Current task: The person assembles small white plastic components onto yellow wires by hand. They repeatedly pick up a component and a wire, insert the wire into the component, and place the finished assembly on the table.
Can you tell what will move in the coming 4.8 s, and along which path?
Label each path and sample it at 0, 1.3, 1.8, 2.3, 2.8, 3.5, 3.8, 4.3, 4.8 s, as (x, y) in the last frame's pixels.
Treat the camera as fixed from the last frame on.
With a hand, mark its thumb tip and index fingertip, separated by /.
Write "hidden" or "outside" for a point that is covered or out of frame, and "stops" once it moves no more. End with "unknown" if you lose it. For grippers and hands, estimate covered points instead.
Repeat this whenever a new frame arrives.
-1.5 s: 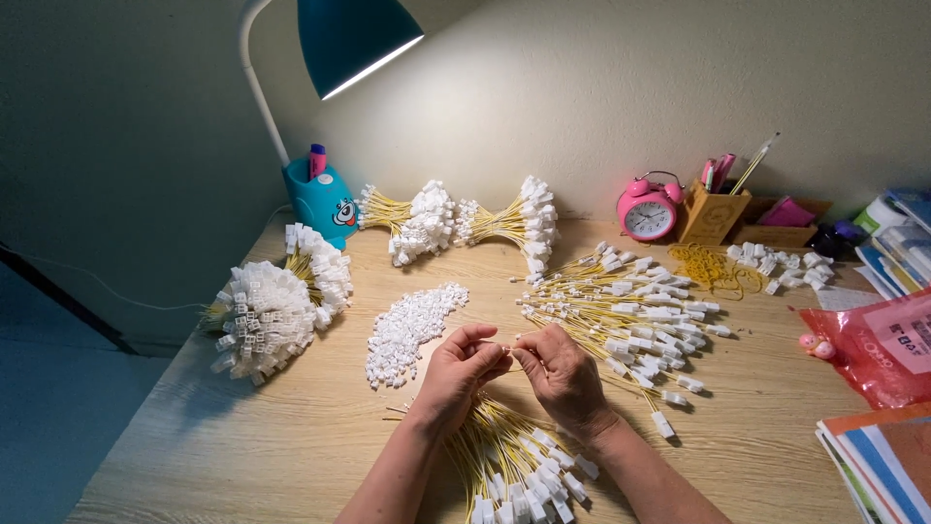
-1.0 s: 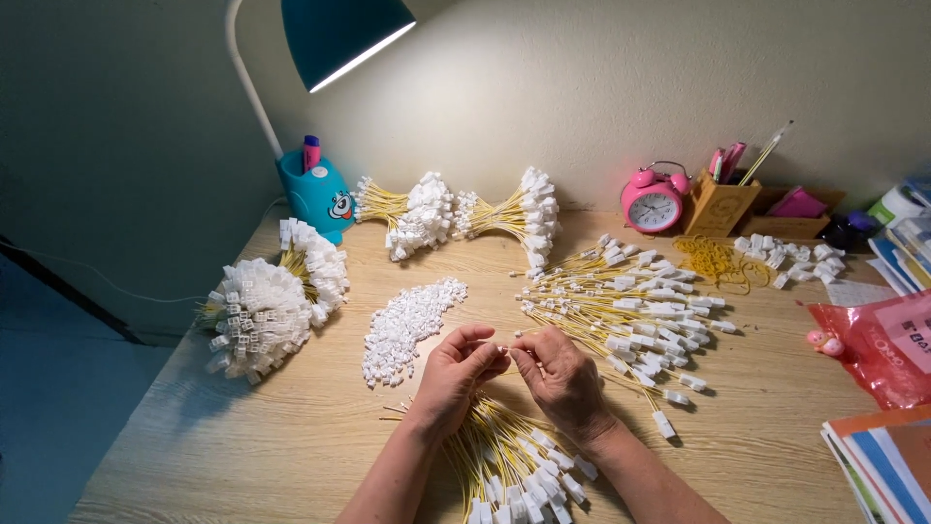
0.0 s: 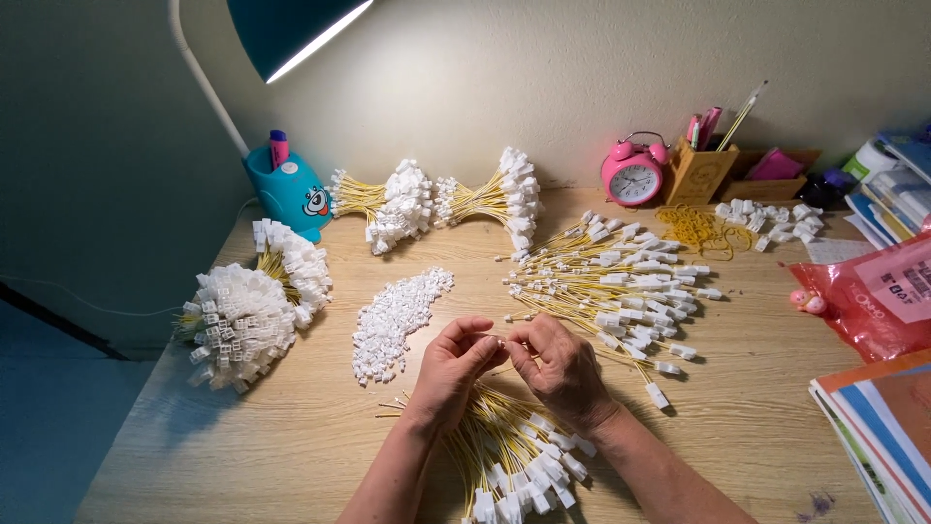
yellow wire with white plug: (518, 346) (489, 327) (486, 326) (489, 330) (493, 331) (540, 317) (544, 321) (544, 321) hidden
yellow wire with white plug: hidden hidden hidden hidden hidden (516, 400) (516, 400) (544, 376) (506, 318)
small white plastic connector: (500, 342) (479, 328) (478, 327) (483, 331) (488, 332) (503, 319) (503, 320) (503, 320) hidden
left hand: (495, 343)/(489, 328) (464, 325)/(462, 316) (464, 325)/(464, 316) (471, 328)/(469, 317) (480, 328)/(476, 319) (455, 316)/(450, 303) (413, 308)/(412, 294) (507, 366)/(507, 355) (464, 323)/(478, 308)
right hand: (509, 344)/(510, 346) (485, 328)/(489, 332) (485, 326)/(489, 330) (486, 328)/(492, 334) (488, 330)/(498, 335) (550, 322)/(542, 317) (581, 337)/(583, 322) (581, 383)/(582, 382) (563, 335)/(559, 335)

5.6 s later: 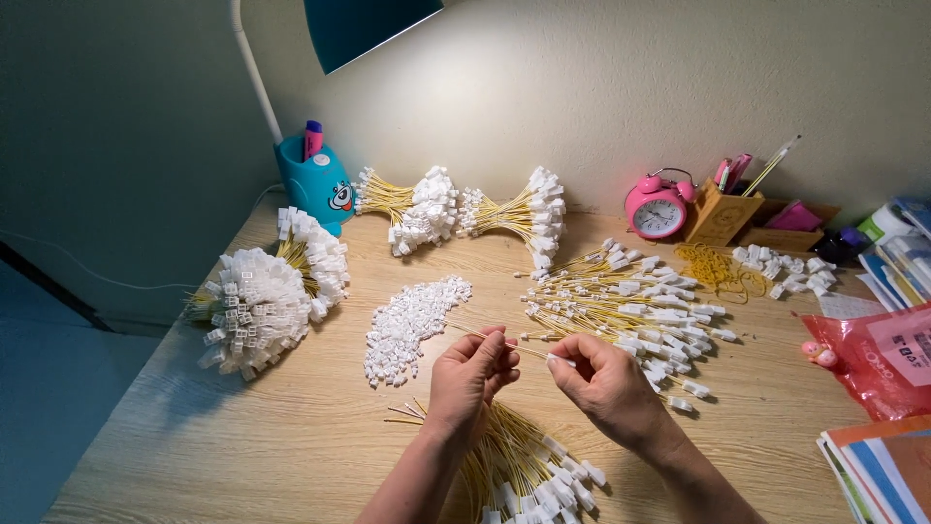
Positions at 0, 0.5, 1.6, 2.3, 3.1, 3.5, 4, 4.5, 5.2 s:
yellow wire with white plug: (512, 346) (515, 352) (507, 356) (508, 355) (526, 367) (527, 375) (526, 382) (530, 380) (535, 390)
left hand: (500, 335)/(503, 333) (491, 332)/(492, 327) (451, 294)/(450, 285) (461, 293)/(459, 302) (504, 349)/(504, 338) (499, 348)/(504, 340) (508, 351)/(509, 346) (501, 352)/(506, 345) (507, 357)/(508, 353)
right hand: (552, 364)/(547, 364) (552, 369)/(545, 361) (516, 349)/(518, 353) (515, 348)/(523, 358) (534, 342)/(539, 356) (537, 343)/(534, 351) (535, 351)/(534, 363) (539, 349)/(534, 350) (539, 356)/(540, 361)

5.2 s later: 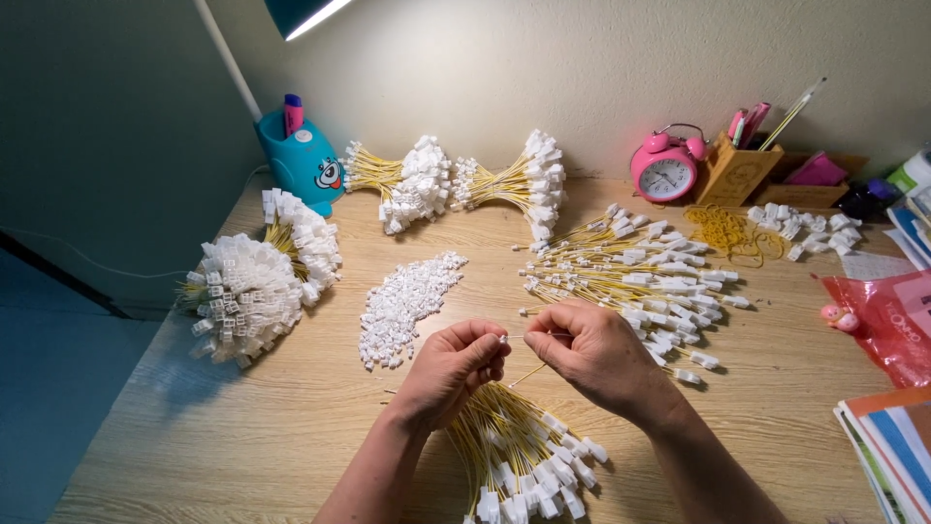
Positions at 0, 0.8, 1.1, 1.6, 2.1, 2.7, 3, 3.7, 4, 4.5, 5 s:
yellow wire with white plug: (529, 371) (523, 378) (522, 373) (517, 368) (506, 344) (509, 324) stops
small white plastic connector: (503, 339) (500, 340) (500, 334) (504, 335) (484, 322) (492, 325) (496, 327) stops
left hand: (499, 337)/(502, 333) (498, 335)/(501, 335) (496, 329)/(502, 334) (497, 330)/(503, 334) (476, 315)/(488, 325) (482, 319)/(496, 328) (485, 321)/(498, 333) stops
right hand: (530, 338)/(531, 342) (521, 346)/(527, 352) (524, 341)/(525, 343) (515, 339)/(520, 345) (518, 329)/(518, 339) (519, 325)/(524, 328) stops

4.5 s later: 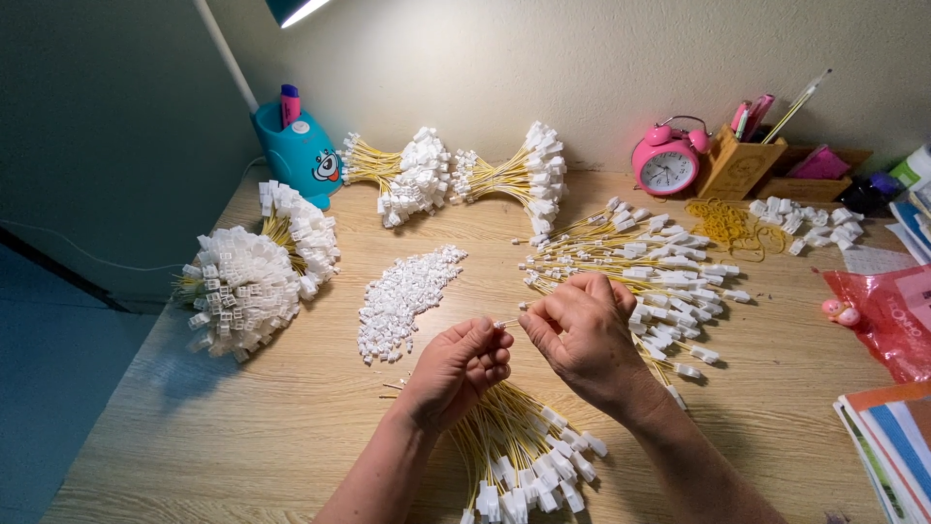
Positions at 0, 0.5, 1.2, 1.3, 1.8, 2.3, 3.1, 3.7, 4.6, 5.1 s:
right hand: (521, 316)/(535, 331) (524, 317)/(536, 334) (518, 325)/(530, 336) (518, 326)/(530, 338) (522, 326)/(532, 337) (524, 326)/(532, 335) (514, 325)/(526, 336) (514, 327)/(524, 334) (518, 342)/(513, 351) (511, 341)/(511, 333)

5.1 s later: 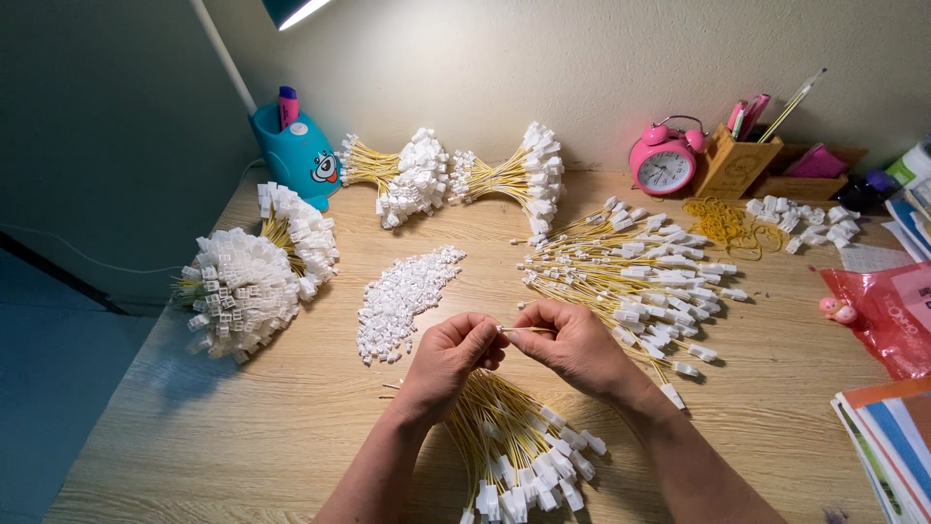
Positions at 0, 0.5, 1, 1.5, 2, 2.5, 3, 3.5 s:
yellow wire with white plug: (519, 330) (522, 329) (542, 324) (548, 324) (558, 328) (586, 316) (594, 354) (599, 344)
small white plastic connector: (499, 329) (503, 329) (482, 317) (485, 319) (489, 321) (540, 312) (558, 359) (559, 351)
left hand: (495, 322)/(502, 331) (500, 325)/(504, 330) (475, 312)/(482, 318) (478, 311)/(486, 320) (480, 314)/(488, 323) (467, 310)/(470, 299) (526, 376)/(520, 358) (492, 402)/(488, 393)
right hand: (510, 340)/(509, 332) (511, 337)/(510, 335) (587, 333)/(577, 327) (602, 326)/(598, 331) (600, 341)/(608, 326) (629, 323)/(634, 308) (585, 437)/(595, 448) (637, 367)/(632, 359)

